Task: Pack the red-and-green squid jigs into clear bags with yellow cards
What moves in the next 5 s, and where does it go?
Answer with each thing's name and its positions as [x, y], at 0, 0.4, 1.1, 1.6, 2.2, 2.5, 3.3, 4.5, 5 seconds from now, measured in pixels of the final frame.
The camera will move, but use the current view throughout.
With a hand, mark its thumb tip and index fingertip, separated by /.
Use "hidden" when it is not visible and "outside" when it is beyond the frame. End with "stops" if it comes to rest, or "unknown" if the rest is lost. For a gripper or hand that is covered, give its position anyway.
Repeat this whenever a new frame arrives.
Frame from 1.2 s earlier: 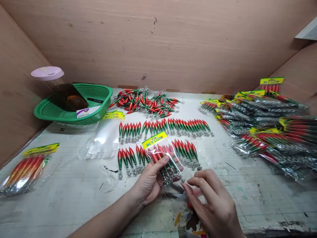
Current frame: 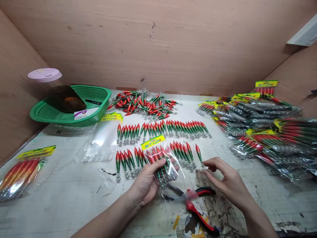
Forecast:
clear bag with yellow card: [162, 164] [161, 164] [163, 163] [205, 171] [217, 161] [218, 160] [222, 163] [218, 164] [219, 165]
red-and-green squid jig: [199, 155] [191, 158] [174, 164] [218, 169] hidden hidden hidden hidden hidden
left hand: [166, 160]/[168, 156] [165, 160]/[169, 158] [169, 163]/[173, 160] [218, 172]/[213, 167] [212, 180]/[211, 180] [217, 181]/[210, 182] [215, 180]/[215, 186] [209, 180]/[214, 180] [211, 182]/[210, 185]

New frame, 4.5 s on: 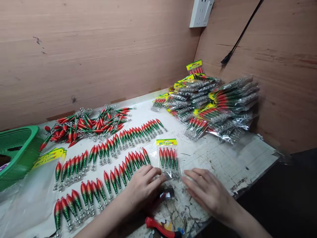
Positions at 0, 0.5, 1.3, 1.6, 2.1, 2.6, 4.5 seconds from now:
clear bag with yellow card: [168, 161] [171, 160] [168, 161] [169, 160] [174, 162] [167, 169] hidden
clear bag with yellow card: [30, 188] [30, 188] [30, 188] [30, 188] [30, 188] [30, 188] [41, 190]
left hand: [161, 183]/[166, 180] [164, 184]/[163, 188] [155, 170]/[159, 165] [170, 167]/[165, 164] [180, 169]/[154, 146] [180, 184]/[168, 159] [26, 183]/[20, 186]
right hand: [194, 185]/[184, 178] [189, 185]/[183, 189] [182, 169]/[184, 174] [184, 160]/[185, 164] [195, 165]/[192, 167] [264, 182]/[275, 196] [180, 163]/[183, 160]

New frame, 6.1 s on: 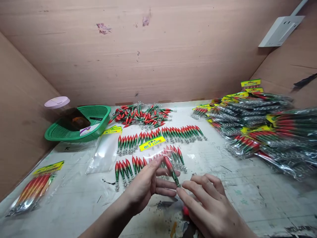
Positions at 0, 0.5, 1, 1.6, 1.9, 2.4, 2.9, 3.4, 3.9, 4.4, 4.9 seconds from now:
clear bag with yellow card: [159, 163] [164, 172] [147, 179] [147, 174] [154, 173] [156, 182] [144, 176] [149, 174] [152, 176] [145, 175] [148, 174]
red-and-green squid jig: [171, 170] [169, 167] [141, 173] [145, 169] [152, 172] [152, 177] [140, 172] [146, 172] [149, 176] [143, 174] [146, 174]
red-and-green squid jig: [181, 157] [181, 157] [181, 157] [207, 181] [175, 179] [155, 174] [143, 169] [148, 170] [152, 173] [145, 171] [148, 171]
red-and-green squid jig: hidden hidden hidden hidden hidden [174, 155] [180, 155] [170, 162] [156, 171] [149, 167] [153, 168]
red-and-green squid jig: hidden hidden hidden hidden hidden hidden [176, 153] [176, 153] [176, 153] [179, 151] [172, 180]
left hand: [163, 158]/[170, 162] [164, 166]/[173, 163] [145, 167]/[150, 160] [152, 163]/[159, 158] [160, 169]/[168, 163] [156, 171]/[166, 165] [144, 167]/[149, 159] [154, 169]/[160, 162] [157, 174]/[166, 166] [149, 166]/[155, 160] [154, 167]/[160, 162]
right hand: [192, 199]/[178, 194] [188, 200]/[179, 194] [197, 173]/[192, 168] [232, 210]/[224, 198] [196, 206]/[184, 199] [193, 182]/[187, 176] [187, 166]/[185, 167] unknown

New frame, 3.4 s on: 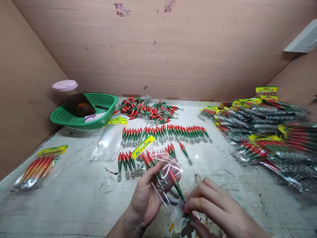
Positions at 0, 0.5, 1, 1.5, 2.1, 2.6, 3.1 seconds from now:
clear bag with yellow card: [158, 169] [161, 171] [153, 170] [157, 169] [153, 173] [145, 170] [151, 170]
red-and-green squid jig: [150, 166] [153, 171] [145, 168] [149, 168] [143, 173] [137, 170] [142, 170]
red-and-green squid jig: [154, 165] [158, 168] [149, 165] [153, 166] [148, 170] [141, 167] [147, 167]
red-and-green squid jig: [177, 159] [165, 167] [154, 162] [158, 163] [153, 167] [145, 164] [151, 164]
red-and-green squid jig: [185, 152] [185, 152] [185, 150] [181, 178] [157, 165] [150, 162] [155, 162]
red-and-green squid jig: hidden hidden hidden hidden [171, 152] [180, 150] hidden
left hand: [160, 164]/[167, 159] [163, 169]/[172, 163] [155, 160]/[161, 156] [160, 163]/[166, 159] [155, 166]/[160, 160] [148, 163]/[153, 157] [154, 163]/[159, 158]

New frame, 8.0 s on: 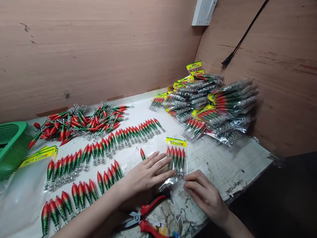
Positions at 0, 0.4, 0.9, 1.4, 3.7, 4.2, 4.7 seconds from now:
clear bag with yellow card: [21, 188] [21, 188] [21, 188] [21, 188] [14, 198] outside [84, 188]
red-and-green squid jig: [143, 155] [143, 155] [143, 155] [143, 155] [143, 155] [145, 158] [104, 218]
left hand: [161, 181]/[173, 173] [165, 181]/[167, 188] [166, 172]/[167, 178] [163, 169]/[164, 163] [2, 191]/outside [0, 200]/outside [89, 180]/[89, 170]
right hand: [189, 186]/[184, 190] [192, 187]/[190, 191] [188, 175]/[188, 183] [186, 171]/[190, 180] unknown

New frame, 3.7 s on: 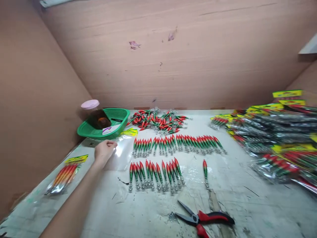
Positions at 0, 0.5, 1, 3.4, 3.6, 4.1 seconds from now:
clear bag with yellow card: [121, 150] [129, 134] [172, 165] [155, 169] [158, 168] [159, 170]
red-and-green squid jig: [205, 171] [206, 169] [187, 194] [154, 167] [157, 169] [157, 172]
red-and-green squid jig: [178, 169] [178, 169] hidden [173, 195] [167, 173] [164, 171]
left hand: [118, 143]/[115, 145] [132, 148]/[130, 141] [175, 161]/[173, 154] [156, 162]/[166, 163] [160, 165]/[169, 165] [162, 169]/[168, 162]

